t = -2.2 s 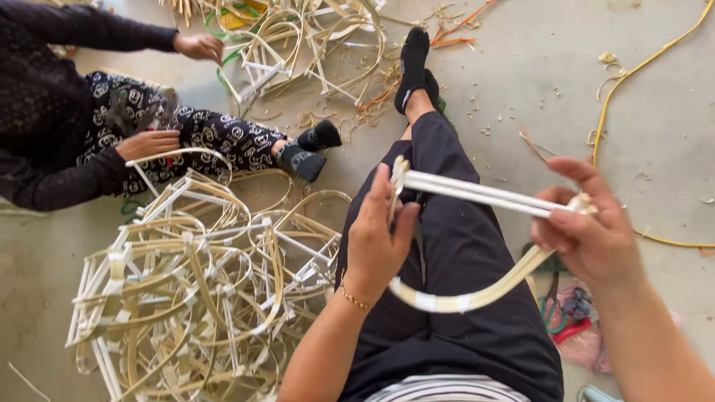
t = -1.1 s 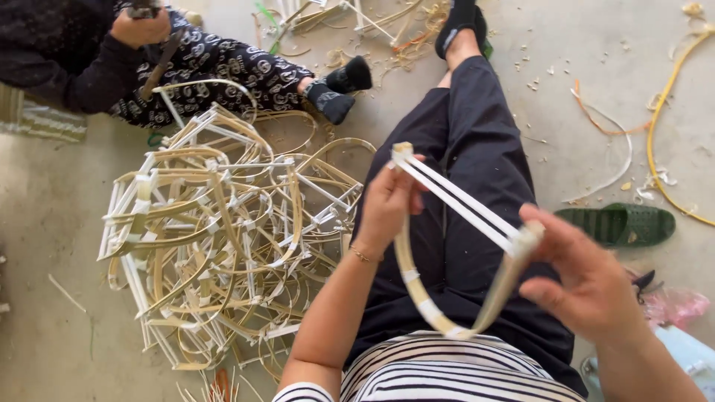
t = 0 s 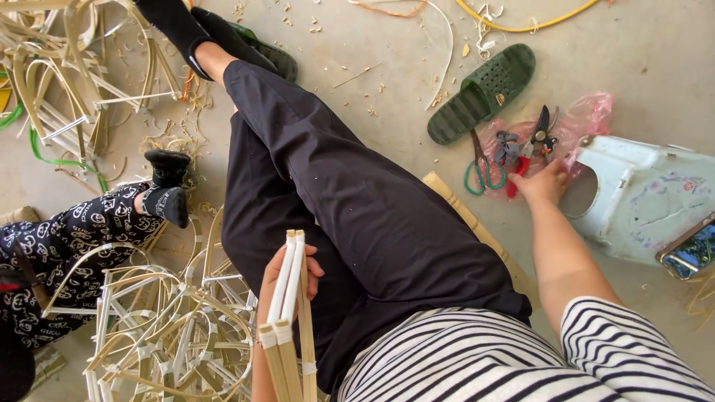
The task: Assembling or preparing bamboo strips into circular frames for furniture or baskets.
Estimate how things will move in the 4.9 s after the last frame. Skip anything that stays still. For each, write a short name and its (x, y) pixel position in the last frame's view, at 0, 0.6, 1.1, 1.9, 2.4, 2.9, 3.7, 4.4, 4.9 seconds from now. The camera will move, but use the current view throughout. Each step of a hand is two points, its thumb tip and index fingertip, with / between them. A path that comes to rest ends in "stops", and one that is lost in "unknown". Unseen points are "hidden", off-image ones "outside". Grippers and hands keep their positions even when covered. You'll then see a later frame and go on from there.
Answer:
D-shaped bamboo frame with white crossbar: (286, 324) (329, 352) (335, 381) (299, 292) (317, 344) (318, 356) (333, 364) (337, 360) (328, 298)
red-handled pruning shears: (534, 151) (512, 176) (323, 315) (292, 244) (233, 289) (315, 296) (261, 326) (269, 331) (410, 196)
left hand: (299, 254)/(314, 251) (328, 252)/(347, 239) (312, 288)/(333, 275) (223, 271)/(214, 247) (320, 277)/(327, 257) (306, 266)/(325, 278) (317, 274)/(334, 287) (328, 268)/(345, 287) (272, 250)/(279, 250)
right hand: (512, 175)/(564, 158) (525, 201)/(517, 182) (432, 311)/(374, 254) (375, 253)/(362, 218) (355, 271)/(329, 236) (422, 272)/(396, 236) (424, 284)/(382, 231) (408, 282)/(383, 241) (461, 188)/(447, 166)

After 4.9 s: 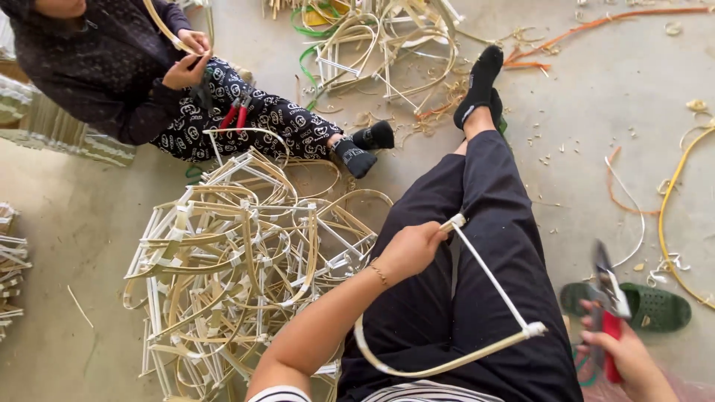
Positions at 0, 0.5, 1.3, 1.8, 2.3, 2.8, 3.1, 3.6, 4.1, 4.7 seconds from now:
D-shaped bamboo frame with white crossbar: (447, 307) (478, 278) (559, 225) (587, 226) (543, 235) (483, 204) (510, 212) (484, 212) (502, 247) (518, 300)
red-handled pruning shears: (609, 307) outside (700, 385) stops
dark gray sanding wad: (645, 354) (645, 354) (660, 366) (602, 268) (629, 193) (521, 242) (534, 248) (541, 255) (547, 248) (535, 258)
left hand: (445, 236)/(443, 241) (415, 297)/(398, 260) (538, 286)/(549, 276) (536, 292)/(546, 276) (495, 288)/(511, 273) (464, 267)/(469, 247) (483, 275)/(493, 259) (499, 279)/(512, 274) (499, 286)/(513, 273) (505, 286)/(518, 275)
right hand: (586, 338)/(582, 310) outside (637, 368)/(671, 375) (565, 260)/(593, 258) (550, 208)/(585, 194) (510, 220)/(540, 184) (507, 237)/(515, 217) (525, 249)/(542, 223) (525, 249)/(535, 237) (519, 253)/(543, 235)

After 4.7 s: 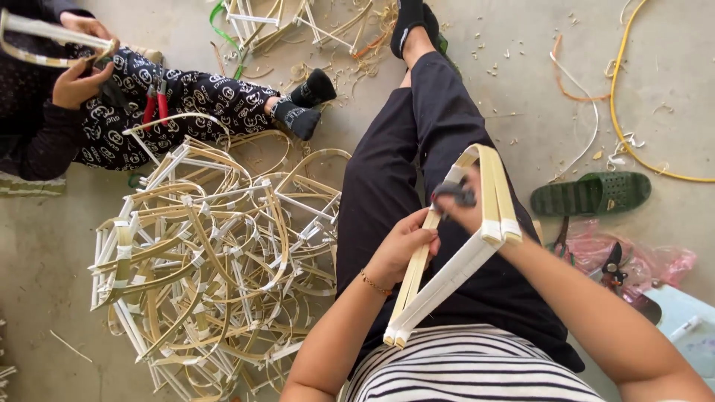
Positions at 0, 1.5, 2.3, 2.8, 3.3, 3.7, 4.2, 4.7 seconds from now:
D-shaped bamboo frame with white crossbar: (452, 240) (480, 177) (479, 192) (430, 172) (470, 189) (310, 189) hidden hidden
dark gray sanding wad: (454, 195) (450, 194) (491, 136) (571, 178) (563, 188) (563, 188) hidden hidden
left hand: (437, 230)/(447, 217) (435, 231)/(445, 214) (432, 251)/(444, 226) (401, 216)/(403, 194) (406, 216)/(393, 186) (294, 237)/(290, 222) (363, 258)/(345, 246) (371, 246)/(367, 247)
right hand: (442, 195)/(460, 171) (448, 179)/(462, 158) (465, 153)/(471, 153) (550, 185)/(579, 171) (520, 189)/(517, 170) (502, 208)/(499, 177) (488, 212)/(494, 193) (555, 268)/(563, 265)

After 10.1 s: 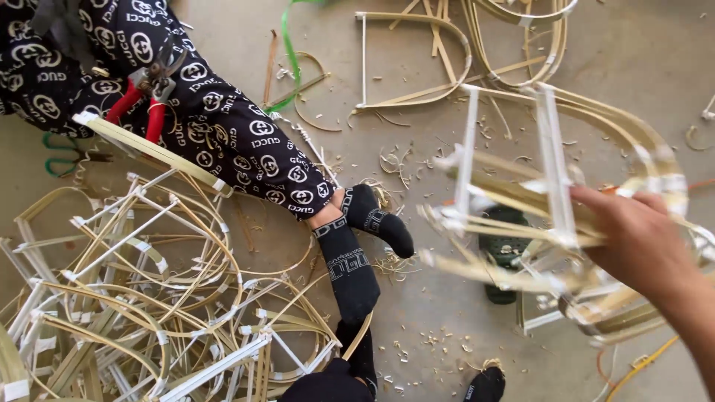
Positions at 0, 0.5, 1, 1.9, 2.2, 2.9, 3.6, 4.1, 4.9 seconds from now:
bunch of bamboo frames: (564, 212) (599, 278) stops
D-shaped bamboo frame with white crossbar: (411, 59) (411, 59) (462, 104) outside outside outside outside outside outside
right hand: (577, 241)/(574, 192) (501, 176)/(504, 147) (447, 156)/(451, 149) outside outside outside outside outside outside

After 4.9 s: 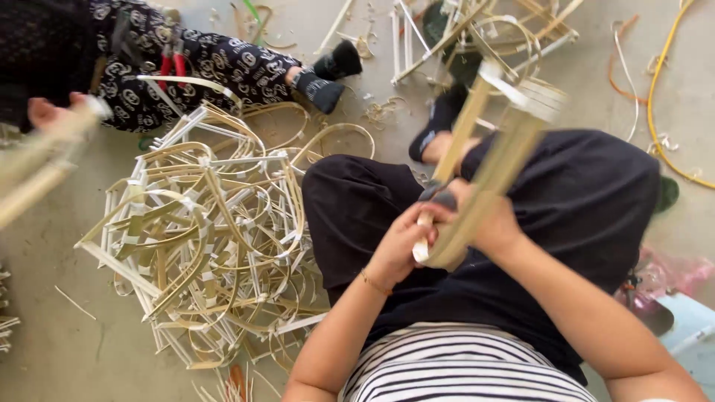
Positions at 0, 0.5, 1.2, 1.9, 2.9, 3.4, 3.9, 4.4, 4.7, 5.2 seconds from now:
dark gray sanding wad: (441, 199) (452, 165) (454, 184) (438, 182) (435, 156) (460, 183) (442, 175) (459, 117) (450, 139) (459, 124)
D-shaped bamboo frame with white crossbar: (486, 162) (418, 148) (451, 141) (476, 135) (478, 136) (442, 117) (503, 142) (455, 140) (452, 147) (454, 146)
left hand: (433, 227)/(444, 214) (410, 208)/(419, 196) (426, 205)/(433, 185) (434, 212)/(440, 186) (426, 218)/(436, 199) (403, 178)/(387, 165) (439, 212)/(448, 193) (425, 211)/(434, 192) (426, 211)/(435, 196) (423, 211)/(432, 190)
right hand: (433, 199)/(450, 185) (449, 181)/(452, 164) (460, 182)/(457, 157) (437, 179)/(444, 163) (431, 150)/(437, 136) (468, 173)/(452, 171) (439, 182)/(445, 178) (442, 147)/(449, 143) (440, 142)/(450, 126) (442, 148)/(450, 137)

